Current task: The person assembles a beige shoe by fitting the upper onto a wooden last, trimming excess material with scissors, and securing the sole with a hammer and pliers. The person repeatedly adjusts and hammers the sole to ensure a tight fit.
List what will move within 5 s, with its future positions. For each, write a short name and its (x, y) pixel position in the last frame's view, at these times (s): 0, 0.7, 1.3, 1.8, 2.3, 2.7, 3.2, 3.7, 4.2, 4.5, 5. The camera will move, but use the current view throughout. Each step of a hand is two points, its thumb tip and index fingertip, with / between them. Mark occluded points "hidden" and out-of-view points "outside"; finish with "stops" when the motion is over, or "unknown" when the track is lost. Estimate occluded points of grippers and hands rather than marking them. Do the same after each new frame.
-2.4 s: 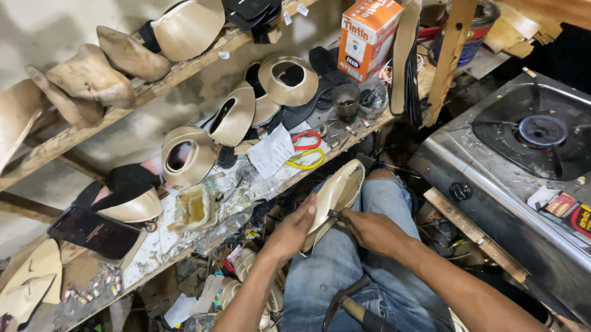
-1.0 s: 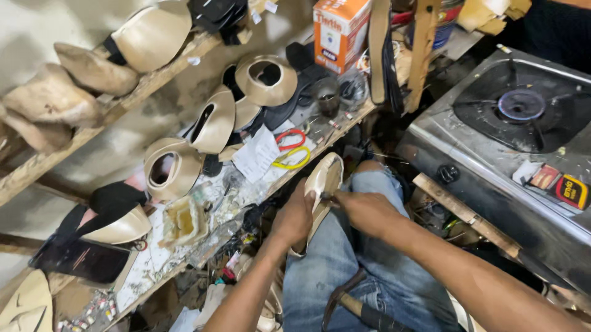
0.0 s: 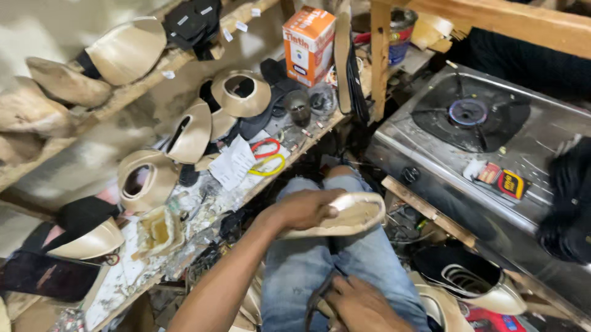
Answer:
beige shoe on a wooden last: (340, 216) (332, 212) (326, 211) (322, 204) (327, 205) (324, 207) (323, 206) (326, 200) (322, 198) (322, 197) (316, 204)
hammer with black-wrapped handle: (331, 302) (382, 206) (368, 198) (346, 209) (404, 206) (394, 187) (407, 189) (380, 210) (361, 200) (339, 211) (317, 200)
left hand: (333, 214)/(339, 193) (333, 234)/(320, 189) (312, 223)/(299, 192) (305, 214)/(292, 190) (301, 208)/(289, 190) (300, 210)/(286, 192) (299, 209)/(284, 190) (302, 195)/(288, 182) (304, 195)/(288, 181) (306, 200)/(289, 184) (312, 222)/(297, 188)
right hand: (338, 314)/(331, 298) (372, 218)/(373, 229) (356, 213)/(365, 204) (331, 222)/(335, 209) (390, 223)/(400, 224) (374, 201)/(375, 195) (390, 196)/(393, 208) (372, 225)/(379, 221) (357, 215)/(367, 212) (345, 221)/(352, 216) (321, 215)/(330, 211)

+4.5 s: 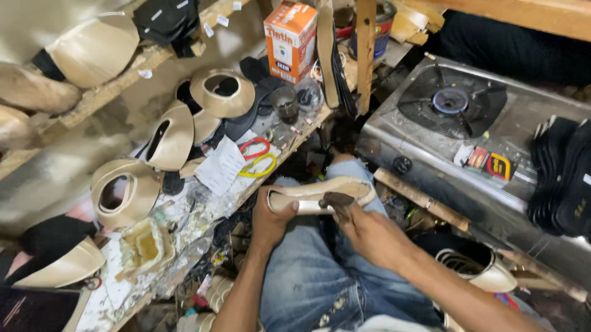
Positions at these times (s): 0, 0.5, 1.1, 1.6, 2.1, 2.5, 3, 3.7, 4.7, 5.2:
beige shoe on a wooden last: (317, 196) (312, 203) (312, 199) (398, 166) (463, 98) (372, 205) (309, 206) (304, 207) (317, 216) (306, 209)
hammer with black-wrapped handle: (340, 208) (315, 199) (304, 271) stops
left hand: (301, 201)/(282, 186) (310, 222)/(290, 189) (263, 187)/(278, 176) (340, 185)/(351, 173) (321, 201)/(322, 189) (337, 200)/(312, 159) (282, 187)/(290, 177) (287, 184)/(287, 184) (286, 194)/(285, 185) (286, 199)/(282, 183)
right hand: (343, 218)/(349, 212) (319, 214)/(327, 209) (348, 214)/(339, 181) (404, 178)/(403, 160) (454, 132)/(484, 83) (379, 186)/(365, 184) (302, 223)/(290, 182) (292, 222)/(290, 184) (292, 196)/(288, 191) (301, 224)/(296, 180)

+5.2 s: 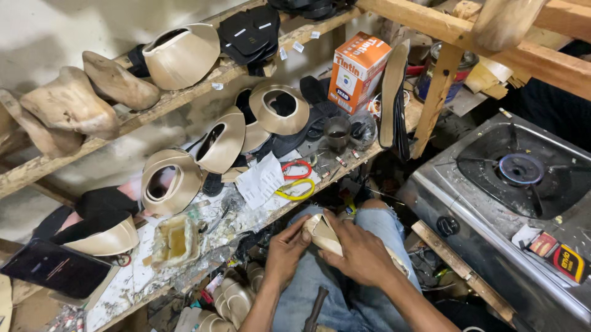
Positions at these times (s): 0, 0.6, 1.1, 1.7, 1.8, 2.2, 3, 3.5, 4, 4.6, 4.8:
beige shoe on a wooden last: (332, 242) (332, 238) (331, 238) (330, 239) (331, 239) (350, 247) (322, 236) (334, 241) (354, 251) (502, 200) (549, 198)
hammer with black-wrapped handle: (316, 315) (316, 315) (316, 315) (316, 315) (316, 315) (317, 316) (329, 232) (355, 238) (337, 326) (342, 318) (342, 318)
left hand: (314, 227)/(314, 209) (314, 219)/(313, 207) (313, 220)/(311, 208) (321, 232)/(312, 211) (322, 230)/(312, 210) (329, 235)/(315, 207) (336, 247)/(323, 213) (335, 253)/(325, 217) (330, 256)/(323, 214) (376, 280)/(377, 263) (375, 272)/(376, 257)
right hand: (323, 255)/(329, 209) (323, 253)/(329, 208) (322, 253)/(330, 208) (324, 254)/(330, 211) (325, 255)/(330, 211) (319, 298)/(326, 276) (336, 236)/(343, 233) (345, 249)/(350, 241) (351, 309)/(356, 280) (521, 219)/(497, 213) (578, 199)/(546, 195)

